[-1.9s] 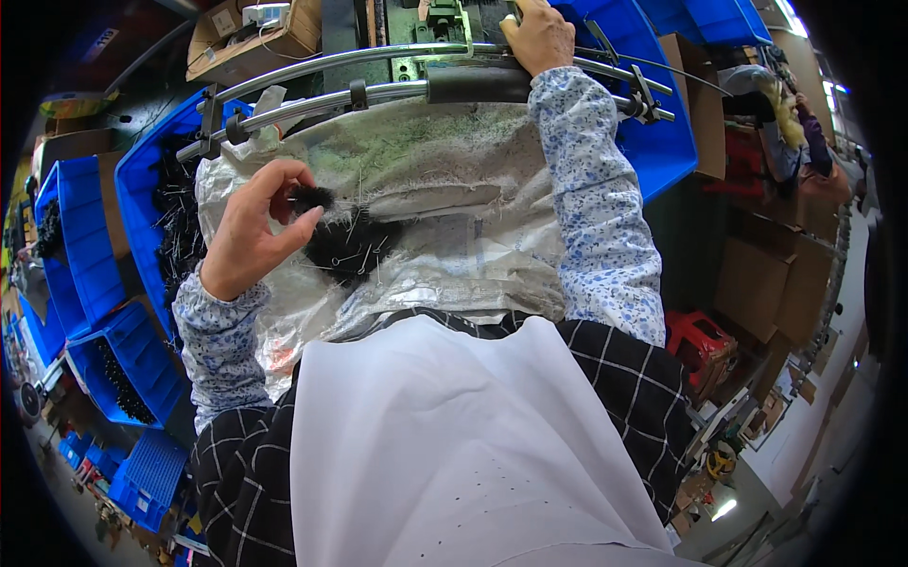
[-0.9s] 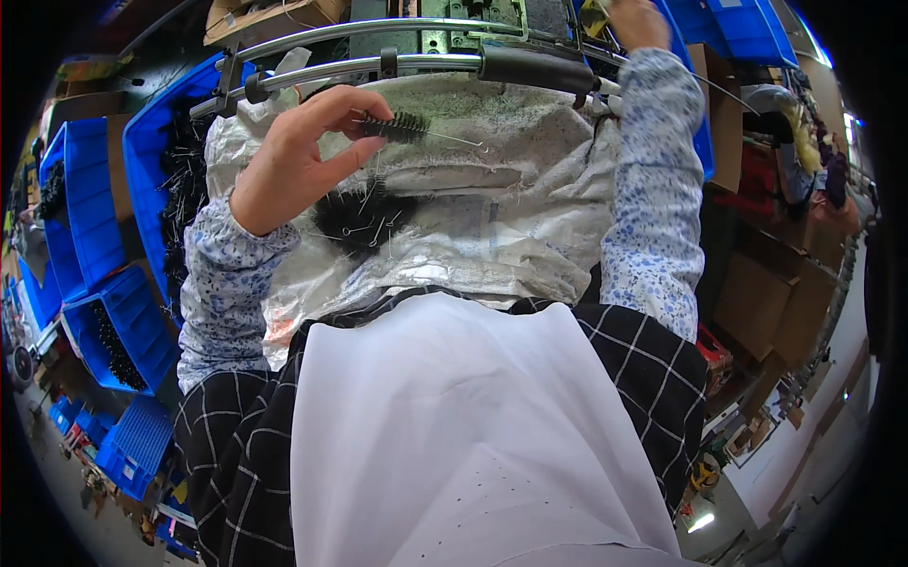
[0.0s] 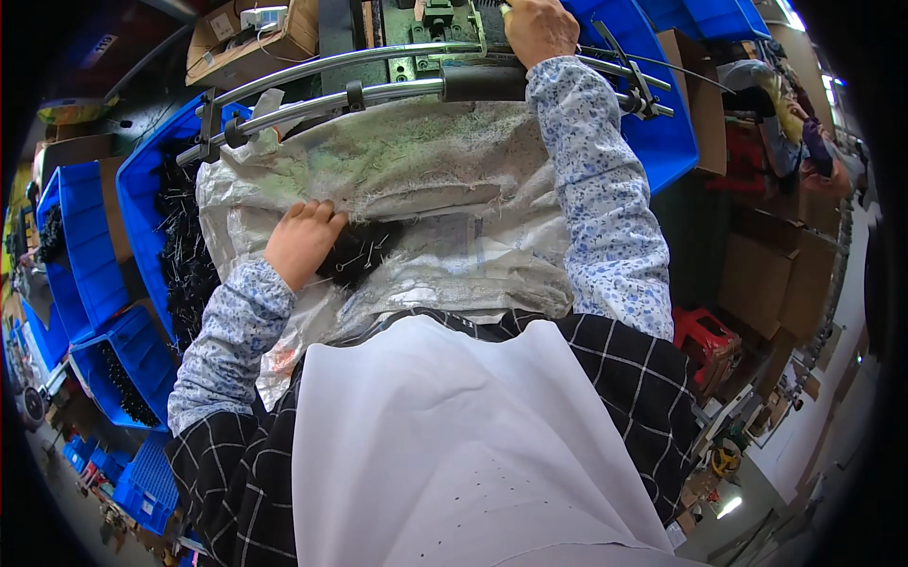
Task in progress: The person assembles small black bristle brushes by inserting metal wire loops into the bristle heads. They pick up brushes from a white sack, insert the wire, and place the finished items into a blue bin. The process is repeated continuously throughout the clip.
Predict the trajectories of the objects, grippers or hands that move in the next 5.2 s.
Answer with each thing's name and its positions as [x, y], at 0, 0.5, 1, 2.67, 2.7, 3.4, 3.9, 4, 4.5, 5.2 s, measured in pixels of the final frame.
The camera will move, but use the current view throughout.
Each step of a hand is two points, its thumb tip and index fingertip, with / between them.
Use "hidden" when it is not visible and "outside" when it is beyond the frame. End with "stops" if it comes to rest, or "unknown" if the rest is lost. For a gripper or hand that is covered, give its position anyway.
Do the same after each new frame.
machine sliding carriage with black grip: [494, 84] [494, 84] [482, 84] [508, 84] [508, 84] [508, 84] [500, 84] [490, 85] [422, 88] [493, 84]
black bristle wire brush: hidden hidden [308, 237] [398, 95] [400, 93] outside outside outside [431, 0] hidden
black bristle wire brush: hidden hidden hidden hidden hidden hidden [403, 204] [385, 190] [346, 166] [375, 132]
left hand: [323, 236]/[340, 217] [327, 264]/[320, 232] [298, 252]/[290, 232] [409, 138]/[391, 110] [411, 143]/[395, 111] [391, 243]/[413, 215] [401, 225]/[423, 190] [392, 214]/[410, 173] [366, 187]/[366, 147] [375, 140]/[383, 112]
right hand: [503, 6]/outside [496, 2]/outside [507, 14]/outside [396, 117]/[386, 85] [397, 113]/[390, 80] outside [515, 18]/outside [509, 16]/outside [466, 11]/[468, 0] outside

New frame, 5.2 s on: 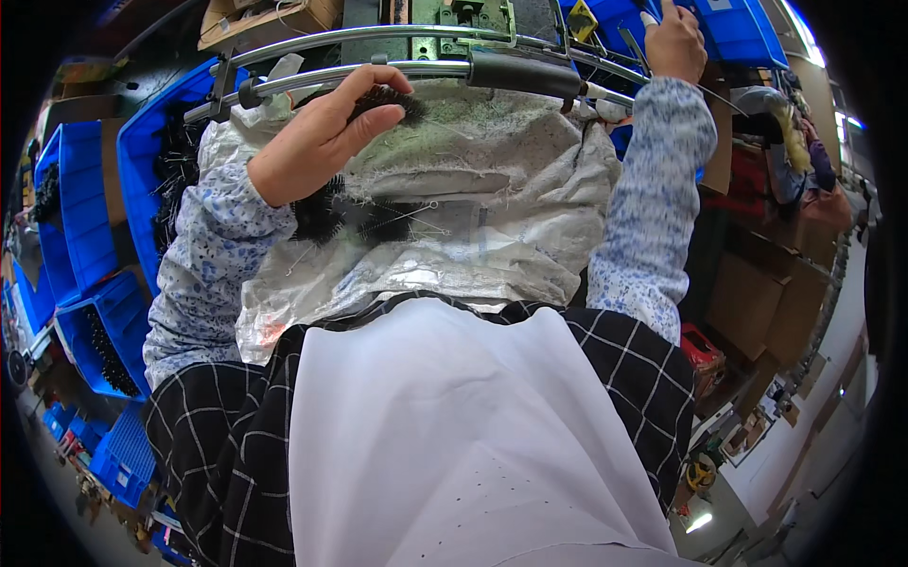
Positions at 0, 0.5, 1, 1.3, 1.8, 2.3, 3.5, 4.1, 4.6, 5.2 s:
machine sliding carriage with black grip: [525, 75] [525, 75] [525, 75] [525, 75] [432, 67] [509, 72] [509, 72] [509, 72] [509, 72] [435, 68]
black bristle wire brush: [397, 105] outside outside outside outside hidden hidden hidden hidden hidden
black bristle wire brush: hidden [328, 116] [344, 173] [343, 186] [352, 183] [366, 162] outside outside hidden hidden
small bunch of black brushes: [386, 224] [386, 224] [386, 224] [386, 224] [386, 224] [386, 224] [393, 222] [410, 226] [366, 209] [389, 215]
left hand: [397, 112]/[406, 86] [346, 122]/[347, 81] [363, 179]/[362, 125] [369, 186]/[351, 128] [379, 192]/[339, 121] [372, 183]/[362, 144] [394, 246]/[391, 208] [407, 242]/[415, 208] [376, 222]/[370, 191] [395, 229]/[397, 192]
right hand: [639, 6]/outside [520, 15]/outside outside [529, 10]/outside [486, 0]/outside [551, 0]/outside outside outside [523, 3]/outside outside

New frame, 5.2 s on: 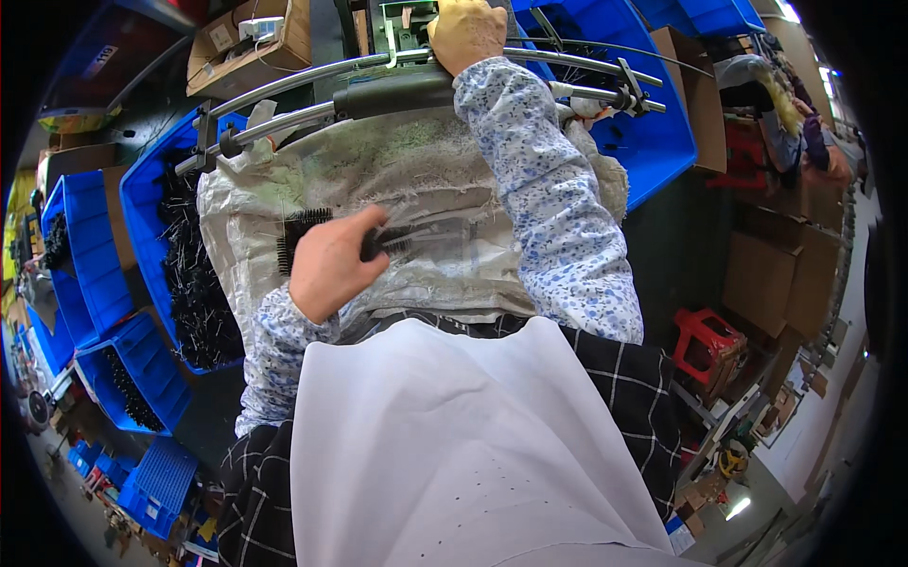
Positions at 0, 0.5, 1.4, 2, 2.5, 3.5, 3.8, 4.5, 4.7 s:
machine sliding carriage with black grip: [397, 95] [487, 86] [487, 86] [487, 86] [487, 86] [404, 94] [485, 86] stops
small bunch of black brushes: [376, 242] [358, 225] [359, 206] [385, 292] [395, 297] [360, 261] [336, 233] [348, 201] [331, 220]
black bristle wire brush: hidden hidden [369, 184] [475, 4] [465, 4] [411, 6] [482, 3] hidden hidden
left hand: [382, 255]/[379, 219] [355, 236]/[355, 199] [358, 216]/[392, 195] [386, 322]/[379, 273] [398, 320]/[396, 277] [371, 279]/[365, 238] [353, 255]/[342, 216] [373, 215]/[357, 185] [356, 228]/[338, 204]
right hand: [437, 15]/[440, 15] outside [396, 184]/[386, 212] [492, 9]/outside [482, 5]/outside [450, 15]/[452, 7] [507, 9]/[510, 4] [401, 193]/[371, 166] [473, 34]/[462, 17]

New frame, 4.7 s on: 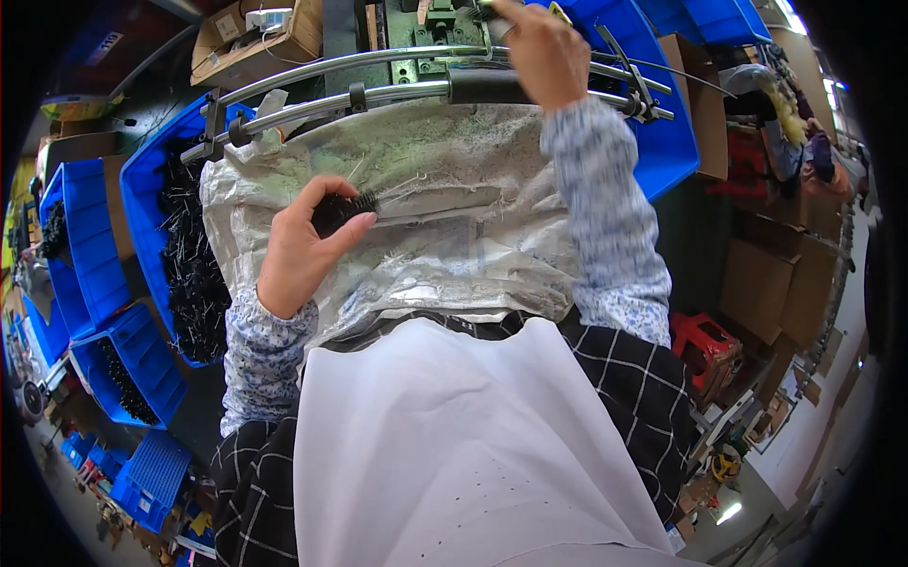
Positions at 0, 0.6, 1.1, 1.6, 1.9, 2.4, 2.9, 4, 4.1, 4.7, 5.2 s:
machine sliding carriage with black grip: [502, 86] [502, 86] [490, 87] [444, 87] [491, 88] [491, 88] [491, 88] [470, 86] [449, 87] [495, 86] [495, 86]
small bunch of black brushes: [342, 213] [359, 216] [363, 211] [353, 205] [343, 192] [390, 215] [385, 233] [380, 225] [383, 224] [369, 197] [376, 182]
black bristle wire brush: [475, 6] [489, 5] [488, 1] [451, 1] [493, 1] hidden hidden hidden hidden hidden hidden
black bristle wire brush: hidden hidden hidden hidden hidden hidden [498, 8] [471, 2] [455, 3] [492, 1] hidden
left hand: [369, 221]/[351, 196] [384, 230]/[368, 202] [383, 227]/[369, 194] [377, 220]/[360, 187] [369, 206]/[353, 177] [408, 231]/[407, 204] [394, 246]/[393, 218] [393, 239]/[389, 208] [397, 237]/[392, 206] [358, 202]/[352, 168] [371, 184]/[362, 151]
right hand: [494, 35]/[484, 17] [500, 9]/[500, 2] [512, 18]/[519, 1] [484, 15]/[485, 5] [522, 8]/[525, 4] [494, 97]/[458, 70] [516, 18]/[519, 13] [501, 18]/[505, 2] [484, 14]/[485, 3] [520, 16]/[522, 5] [552, 36]/[548, 24]

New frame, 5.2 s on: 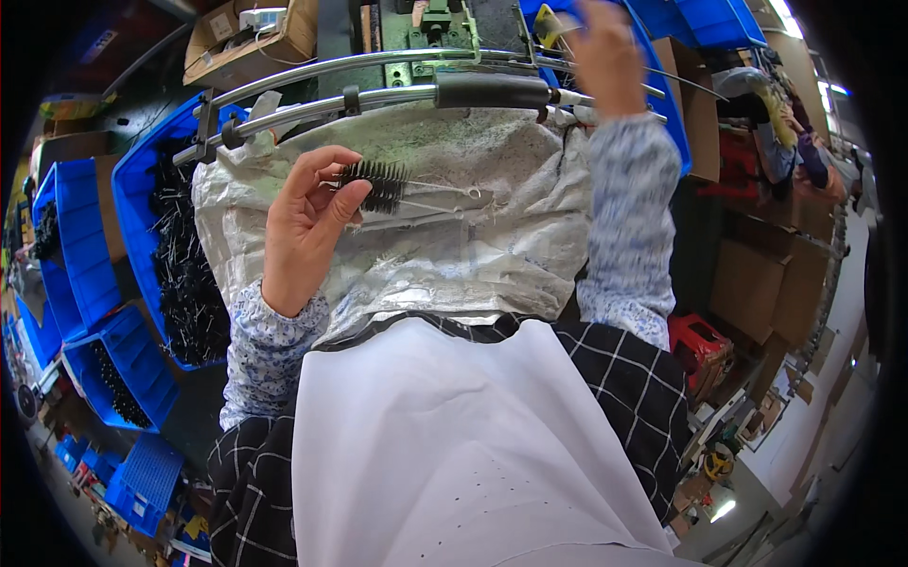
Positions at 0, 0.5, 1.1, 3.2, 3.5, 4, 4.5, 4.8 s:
small bunch of black brushes: [370, 186] [349, 185] [344, 181] [330, 157] [412, 168] [499, 8] [489, 2] hidden
bunch of black looped brushes: [290, 231] [290, 231] [290, 231] [290, 231] [290, 231] [316, 233] stops
left hand: [365, 188]/[357, 154] [355, 198]/[326, 155] [347, 197]/[327, 172] [326, 180]/[312, 145] [401, 194]/[392, 158] [333, 257]/[329, 202] [327, 251]/[337, 207] [324, 256]/[333, 207]
right hand: [551, 39]/[547, 27] [387, 202]/[369, 173] [512, 9]/[509, 5] [564, 10]/[564, 10] [458, 156]/[433, 127] [514, 17]/[509, 4] [506, 12]/[499, 1] [496, 11]/outside

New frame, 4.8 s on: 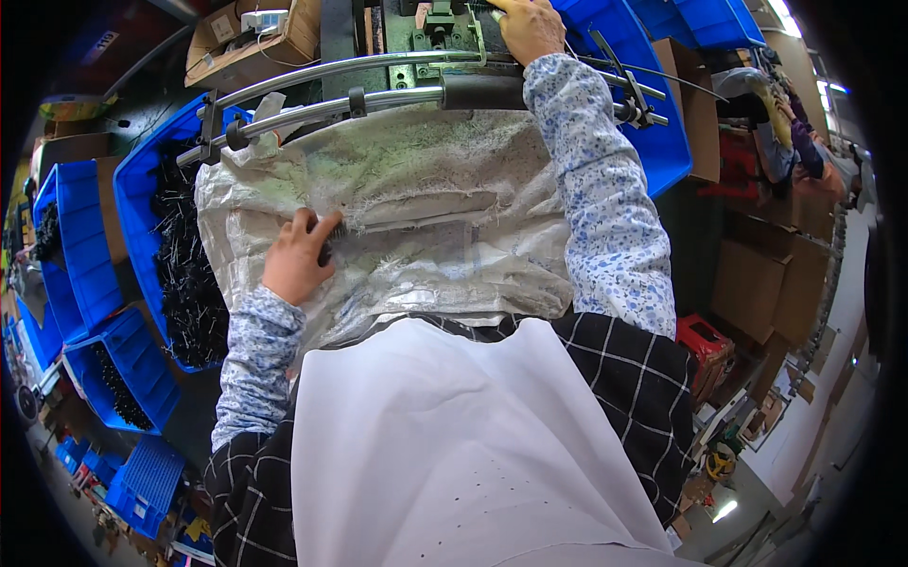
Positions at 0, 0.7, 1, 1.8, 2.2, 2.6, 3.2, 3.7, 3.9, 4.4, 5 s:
machine sliding carriage with black grip: [492, 92] [427, 92] [468, 92] [501, 92] [501, 92] [501, 92] [501, 92] [501, 92] [501, 92] [501, 92] [408, 97]
bunch of black looped brushes: [324, 240] [335, 206] [334, 211] [363, 210] [360, 209] [344, 213] [324, 223] [337, 190] [340, 194] [340, 196] [336, 190]
black bristle wire brush: hidden hidden [488, 227] [488, 227] [466, 227] [446, 260] [422, 217] [490, 8] [485, 10] [489, 8] [425, 11]
left hand: [327, 259]/[335, 211] [311, 188]/[340, 155] [297, 182]/[345, 148] [315, 194]/[377, 164] [316, 193]/[368, 168] [304, 191]/[348, 171] [293, 207]/[332, 180] [352, 177]/[334, 160] [354, 179]/[339, 166] [355, 178]/[334, 165] [358, 176]/[332, 157]
right hand: [492, 14]/[491, 1] [465, 19]/[467, 10] [500, 20]/[501, 7] [551, 206]/[552, 195] [482, 235]/[478, 224] [463, 259]/[459, 251] [436, 225]/[412, 205] [512, 17]/[507, 3] [506, 17]/[502, 4] [511, 17]/outside [454, 19]/[457, 12]

